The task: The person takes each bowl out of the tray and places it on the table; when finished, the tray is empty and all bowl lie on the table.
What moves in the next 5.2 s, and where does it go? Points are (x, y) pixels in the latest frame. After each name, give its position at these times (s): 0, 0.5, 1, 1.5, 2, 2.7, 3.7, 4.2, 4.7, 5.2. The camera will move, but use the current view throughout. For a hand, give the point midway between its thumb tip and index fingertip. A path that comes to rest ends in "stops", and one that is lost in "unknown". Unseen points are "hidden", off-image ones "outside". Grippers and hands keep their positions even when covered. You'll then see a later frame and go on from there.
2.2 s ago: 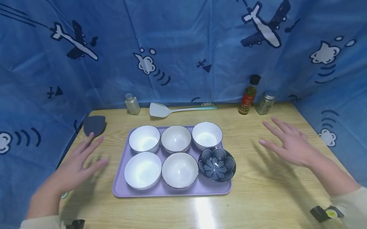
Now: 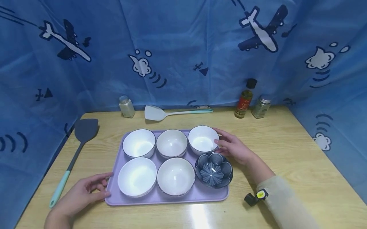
white bowl with dark rim: (204, 139) (204, 139) (211, 133) (231, 124) (232, 126) (229, 127) stops
dark blue flower-patterned bowl: (214, 170) (214, 170) (214, 170) (214, 170) (214, 170) (214, 170) (214, 170) (214, 170) (214, 171) (223, 156)
right hand: (213, 134) (213, 134) (220, 128) (239, 121) (240, 124) (237, 124) (228, 132) (216, 154) (217, 156) (226, 144)

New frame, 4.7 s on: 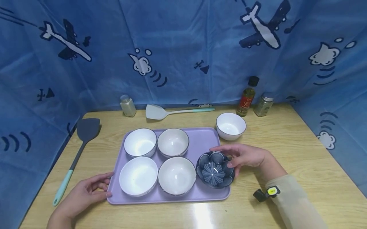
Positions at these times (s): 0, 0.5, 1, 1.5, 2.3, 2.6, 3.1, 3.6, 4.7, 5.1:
dark blue flower-patterned bowl: (215, 170) (224, 155) (250, 132) (263, 119) (261, 122) (259, 123) stops
right hand: (218, 155) (228, 143) (256, 125) (270, 118) (267, 121) (266, 122) (267, 122) (272, 119) (239, 118) (216, 130)

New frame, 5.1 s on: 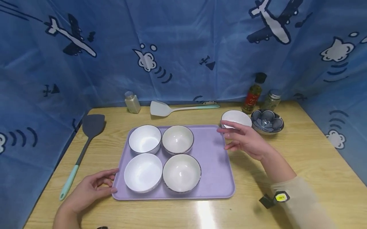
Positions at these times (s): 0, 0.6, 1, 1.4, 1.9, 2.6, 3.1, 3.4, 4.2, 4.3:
cream bowl with dark rim: (178, 140) (178, 140) (178, 140) (178, 140) (188, 136) (220, 144) (241, 149) (243, 150) stops
right hand: (221, 128) (195, 135) (189, 134) (188, 133) (198, 130) (228, 136) (248, 142) stops

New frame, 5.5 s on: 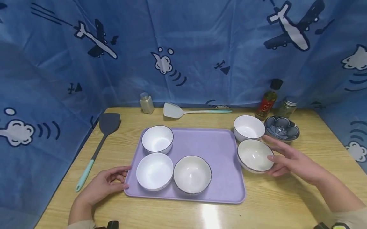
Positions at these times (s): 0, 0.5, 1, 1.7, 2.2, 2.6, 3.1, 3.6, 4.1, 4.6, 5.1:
cream bowl with dark rim: (193, 175) (193, 175) (193, 175) (193, 175) (193, 175) (192, 175) (192, 174) (199, 171) (216, 164) (236, 156) (263, 149)
right hand: (263, 145) (263, 141) (235, 142) (208, 156) (202, 161) (200, 162) (201, 162) (208, 160) (224, 153) (243, 146) (267, 141)

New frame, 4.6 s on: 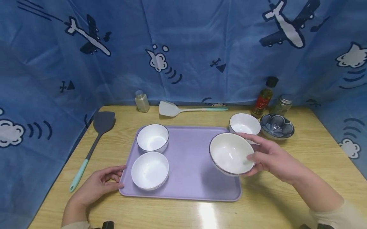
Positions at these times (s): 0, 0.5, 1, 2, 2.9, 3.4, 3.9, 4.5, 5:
cream bowl with dark rim: (232, 154) (258, 147) (279, 145) (290, 148) (288, 155) stops
right hand: (239, 145) (263, 139) (284, 137) (295, 140) (293, 147) (292, 147) (297, 142) (298, 138) (269, 139)

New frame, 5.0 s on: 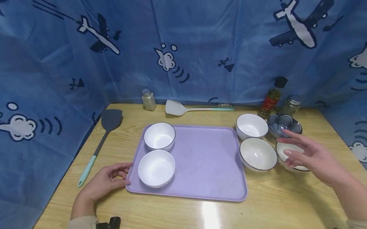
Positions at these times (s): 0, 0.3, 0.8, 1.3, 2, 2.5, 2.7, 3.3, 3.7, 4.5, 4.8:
white bowl with dark rim: (159, 137) (159, 137) (159, 137) (159, 137) (159, 137) (159, 137) (159, 137) (170, 134) (180, 136) (207, 148) (217, 158)
right hand: (278, 140) (259, 137) (226, 139) (197, 141) (178, 135) (172, 131) (171, 132) (180, 130) (191, 131) (217, 141) (226, 148)

